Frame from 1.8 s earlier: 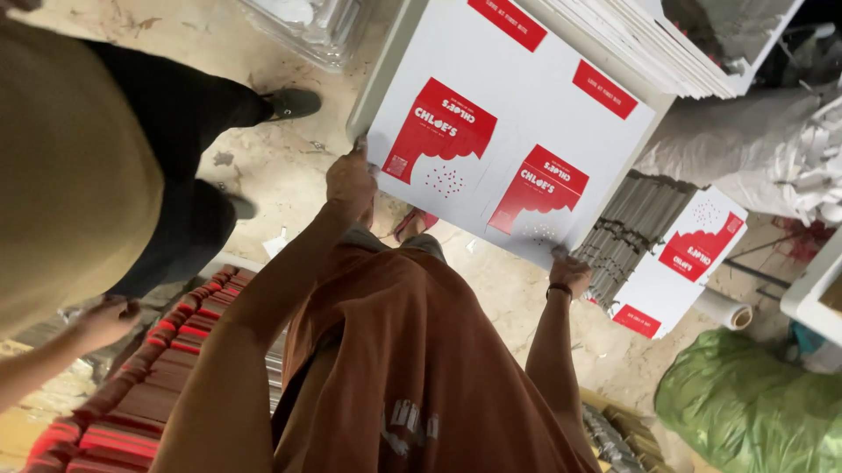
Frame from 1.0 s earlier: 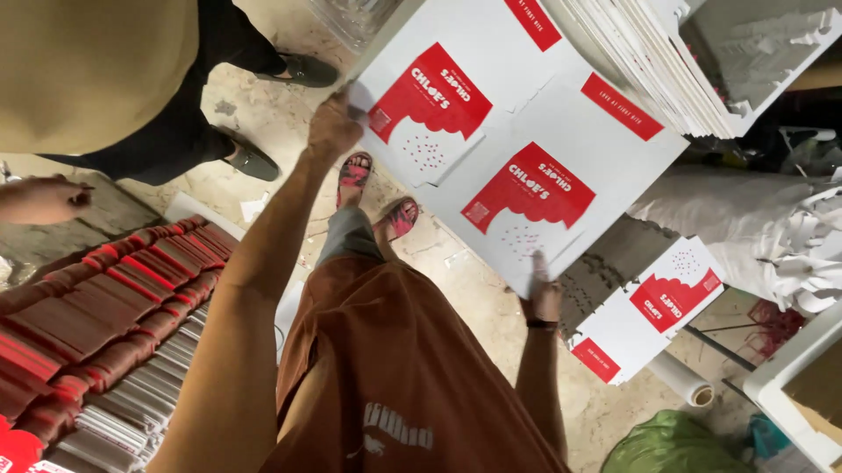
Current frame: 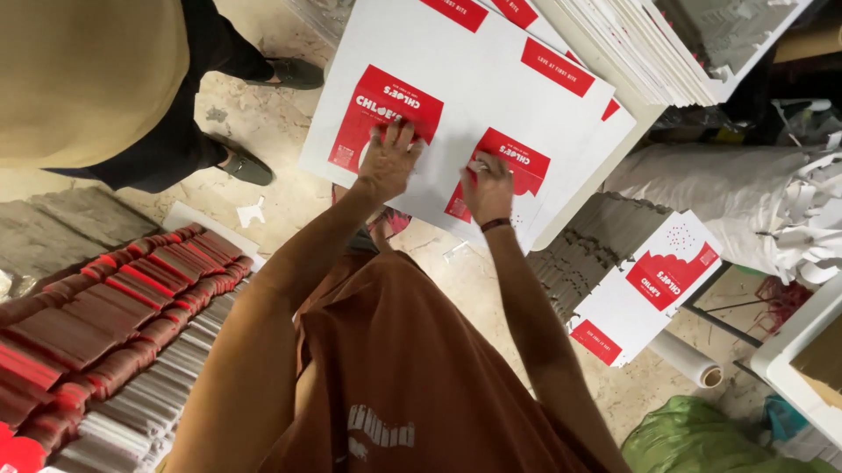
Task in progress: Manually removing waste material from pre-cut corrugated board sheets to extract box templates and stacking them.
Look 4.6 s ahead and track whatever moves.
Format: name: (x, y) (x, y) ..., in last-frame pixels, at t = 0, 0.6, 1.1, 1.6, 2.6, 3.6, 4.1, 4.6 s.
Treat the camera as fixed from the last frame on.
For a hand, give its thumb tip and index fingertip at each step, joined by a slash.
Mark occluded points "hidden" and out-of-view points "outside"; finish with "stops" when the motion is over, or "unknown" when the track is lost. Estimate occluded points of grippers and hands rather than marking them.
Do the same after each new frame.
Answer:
white die-cut board sheet with red Chloe's print: (455, 112) (459, 127) (459, 126) (462, 129) (456, 121) (505, 81) (571, 62) (450, 143)
left hand: (419, 169)/(427, 143) (388, 163)/(369, 104) (373, 178)/(351, 110) (372, 178)/(351, 111) (323, 142)/(312, 132) outside outside unknown
right hand: (466, 171)/(471, 164) (462, 209)/(470, 189) (535, 175)/(562, 163) (521, 200)/(547, 188) (526, 236)/(549, 230) (628, 272)/(630, 257) (811, 218)/(745, 215) (497, 276)/(494, 276)

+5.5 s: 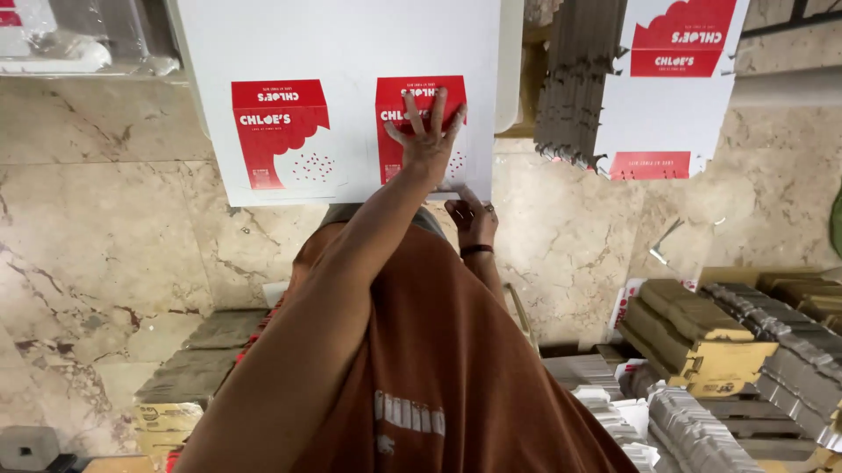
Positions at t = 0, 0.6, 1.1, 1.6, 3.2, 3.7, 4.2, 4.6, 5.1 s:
white die-cut board sheet with red Chloe's print: (350, 72) (351, 74) (341, 84) (343, 82) (314, 95) (314, 95) (318, 79) (327, 63) (327, 77)
left hand: (432, 171)/(463, 103) (435, 150)/(459, 103) (447, 111)/(465, 54) (443, 94)/(454, 19) (313, 191)/(313, 157) (305, 210)/(325, 177) (312, 167)/(324, 101) (314, 169)/(331, 100) (278, 139)/(296, 97)
right hand: (462, 193)/(465, 191) (491, 162)/(488, 168) (473, 129)/(467, 147) (491, 93)/(480, 123) (434, 176)/(446, 164) (332, 220)/(347, 219) (332, 181)/(343, 201) (341, 192)/(343, 185) (289, 198)/(288, 212)

